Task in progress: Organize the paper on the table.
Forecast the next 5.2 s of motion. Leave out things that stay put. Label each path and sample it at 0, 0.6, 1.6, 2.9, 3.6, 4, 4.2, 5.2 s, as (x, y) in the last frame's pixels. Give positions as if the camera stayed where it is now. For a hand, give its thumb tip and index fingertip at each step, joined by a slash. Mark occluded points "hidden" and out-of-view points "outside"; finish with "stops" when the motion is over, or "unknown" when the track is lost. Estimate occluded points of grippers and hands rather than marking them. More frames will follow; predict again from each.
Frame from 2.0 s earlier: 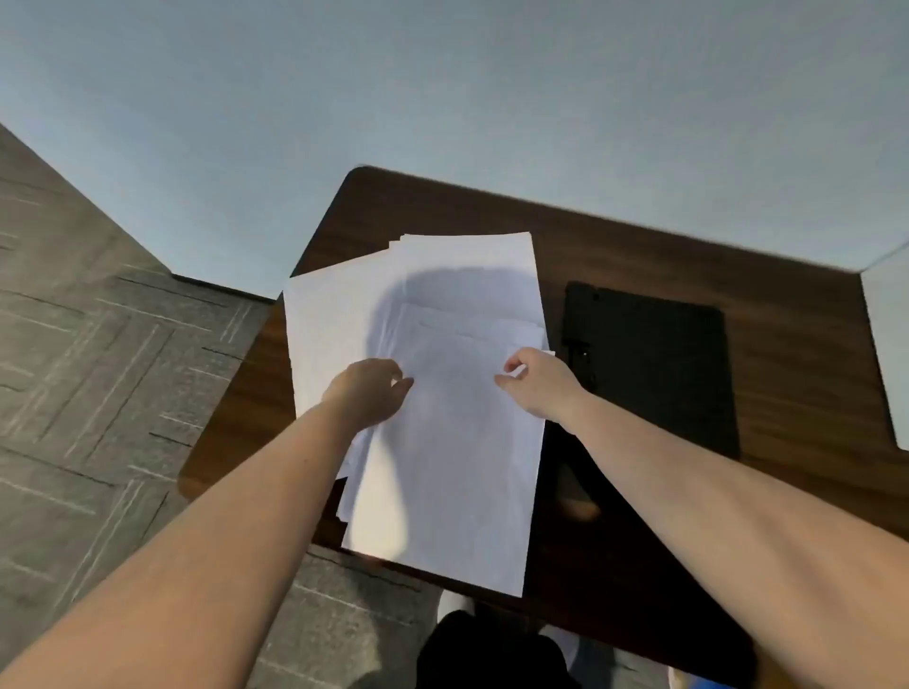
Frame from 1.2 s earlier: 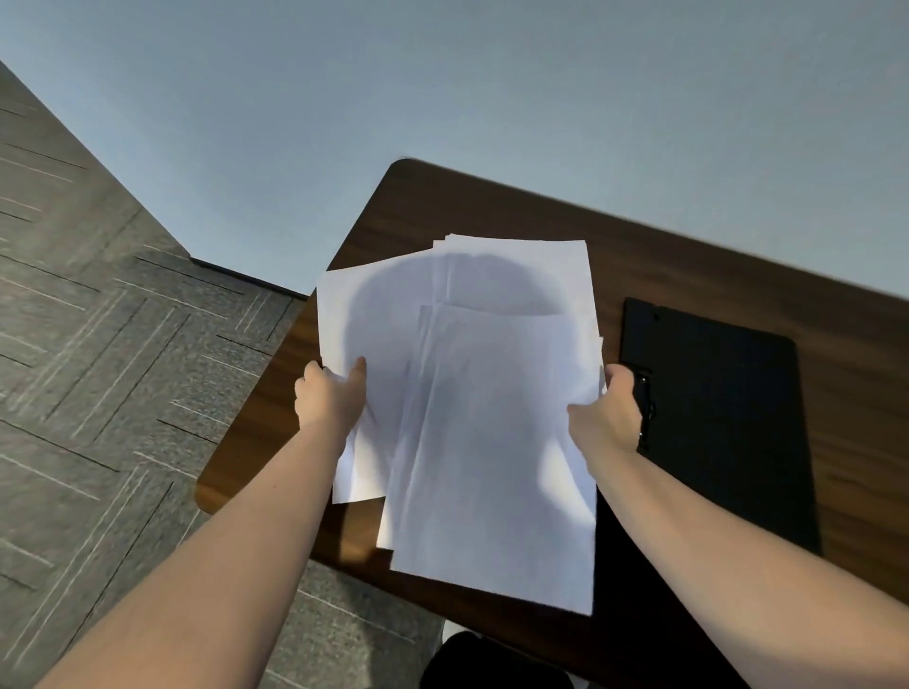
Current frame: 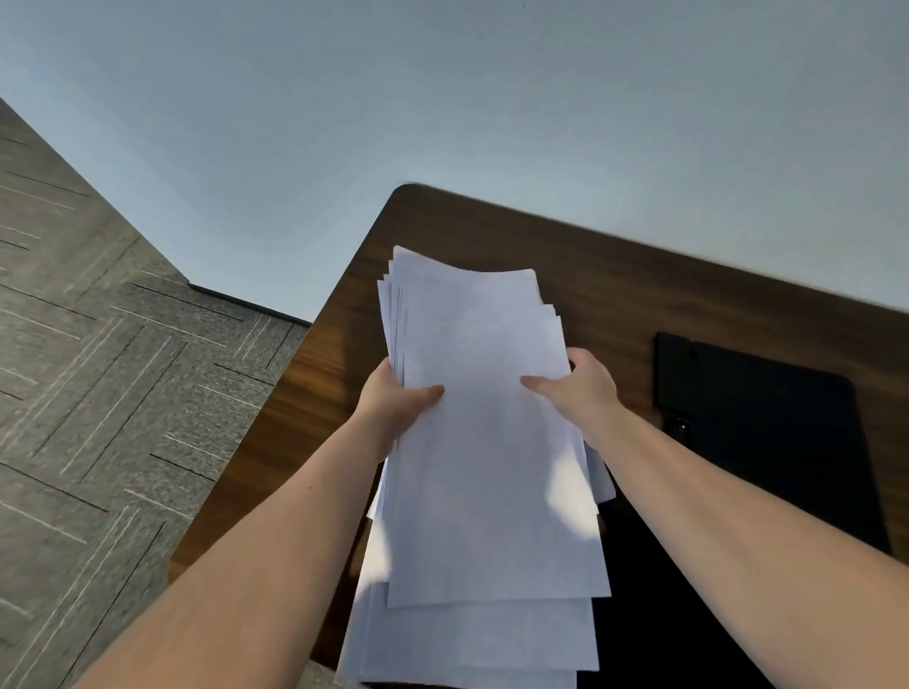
stack of white paper: (483, 448) (534, 148) (493, 279) (513, 242) (503, 267) (513, 258) (509, 254) (505, 270)
left hand: (450, 383)/(419, 362) (453, 177)/(436, 159) (426, 262)/(409, 248) (401, 166)/(414, 217) (427, 241)/(419, 234) (431, 237)/(421, 230) (436, 238)/(421, 218) (367, 133)/(366, 113)
right hand: (518, 372)/(552, 362) (604, 221)/(592, 194) (568, 257)/(570, 217) (557, 261)/(576, 232) (631, 249)/(594, 252) (682, 214)/(667, 190) (674, 196)/(638, 191) (564, 274)/(574, 226)

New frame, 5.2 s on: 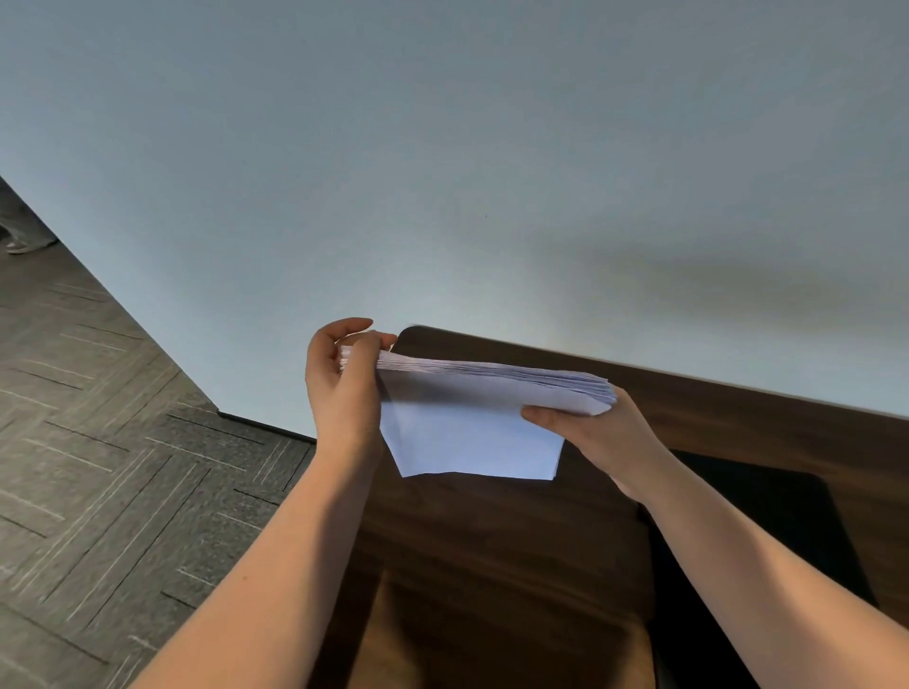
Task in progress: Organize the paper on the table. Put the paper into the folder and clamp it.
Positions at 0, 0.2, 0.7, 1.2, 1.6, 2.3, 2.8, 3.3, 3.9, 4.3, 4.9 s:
stack of white paper: (474, 416) (475, 425) (480, 425) (560, 461) (773, 596) outside outside outside outside (872, 587) (727, 557)
black clipboard folder: (760, 582) (760, 582) (760, 582) (760, 582) (755, 594) (748, 611) (660, 554) (660, 551) (700, 548) (752, 526) (601, 560)
left hand: (374, 334)/(374, 321) (363, 323)/(383, 354) (453, 418)/(431, 398) (530, 409)/(505, 416) (717, 502)/(680, 508) (697, 558)/(642, 535) (612, 511)/(582, 484) (771, 568)/(715, 501) (774, 528)/(744, 519) (710, 404)/(689, 423) (455, 457)/(435, 446)
right hand: (523, 412)/(529, 374) (520, 412)/(517, 391) (533, 400)/(531, 375) (617, 421)/(609, 408) (840, 531)/(823, 512) outside outside outside outside outside (768, 502)/(761, 494)

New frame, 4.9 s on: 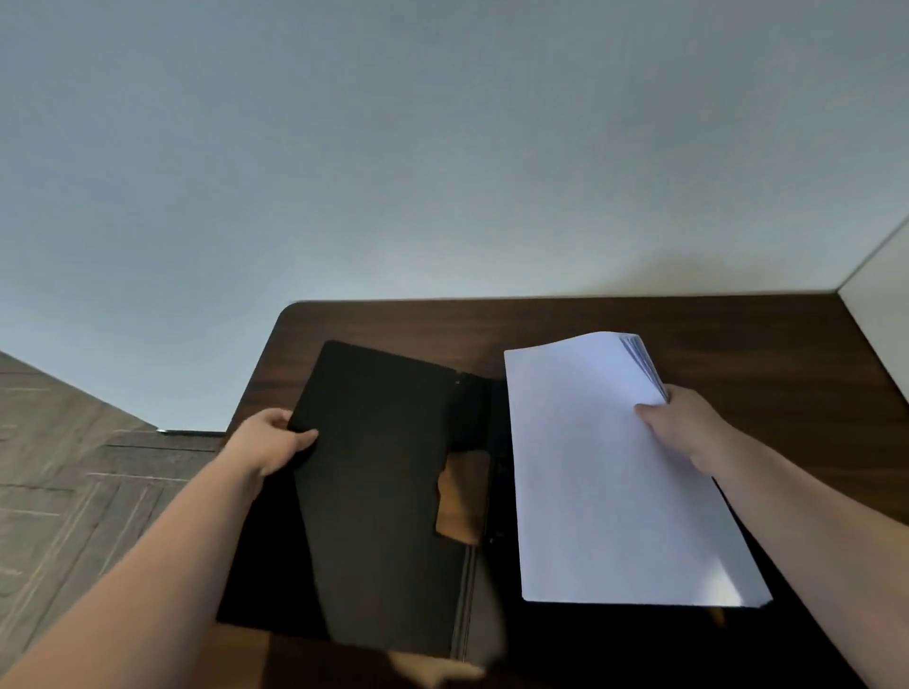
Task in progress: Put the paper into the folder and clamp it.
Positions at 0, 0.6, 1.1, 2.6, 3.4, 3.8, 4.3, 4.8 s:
stack of white paper: (611, 469) (620, 476) (630, 522) (596, 532) (586, 521) stops
left hand: (320, 438)/(304, 430) (350, 435)/(307, 428) (525, 476)/(492, 464) (506, 484)/(514, 487) (512, 477)/(495, 458) (451, 459)/(432, 468) (511, 487)/(489, 486) (496, 491)/(482, 496)
right hand: (640, 408)/(639, 401) (668, 417)/(658, 414) (676, 461)/(666, 457) (638, 465)/(637, 462) (620, 456)/(631, 444) (631, 461)/(668, 409) (531, 560)/(531, 519) (503, 574)/(499, 505)

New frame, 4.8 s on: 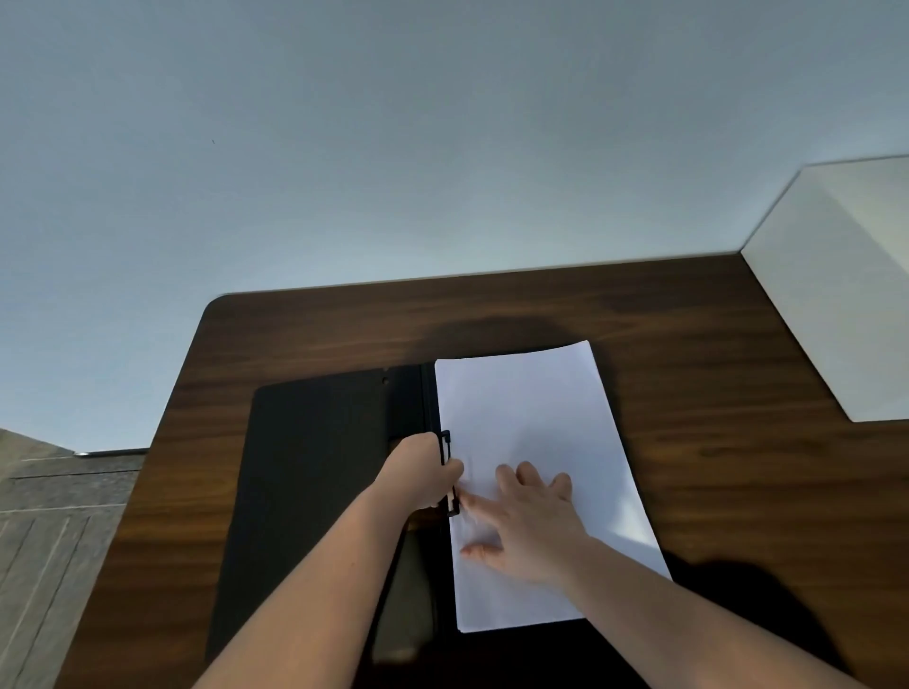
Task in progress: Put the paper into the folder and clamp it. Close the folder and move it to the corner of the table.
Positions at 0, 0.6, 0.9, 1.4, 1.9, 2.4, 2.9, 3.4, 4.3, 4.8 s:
stack of white paper: (537, 480) (546, 478) (546, 478) (546, 478) (546, 478) (546, 478) (480, 455) (584, 382) (647, 337) (679, 333)
black clipboard folder: (426, 494) (426, 494) (426, 494) (435, 487) (491, 461) (543, 469) (555, 467) (656, 395) (714, 348) (739, 342)
left hand: (449, 465)/(435, 471) (376, 441)/(347, 436) (321, 465)/(228, 490) (269, 385)/(258, 420) (531, 304)/(492, 365) (487, 447)/(434, 425) (487, 466)/(455, 458) (563, 403)/(563, 384) (638, 353)/(626, 331) (632, 319)/(633, 333)
right hand: (461, 543)/(453, 478) (548, 459)/(546, 449) (560, 439)/(602, 398) (576, 456)/(591, 412) (606, 448)/(609, 408) (639, 442)/(637, 428) (604, 570)/(590, 463) (680, 507)/(654, 416) (753, 403)/(730, 359) (785, 385)/(757, 357)

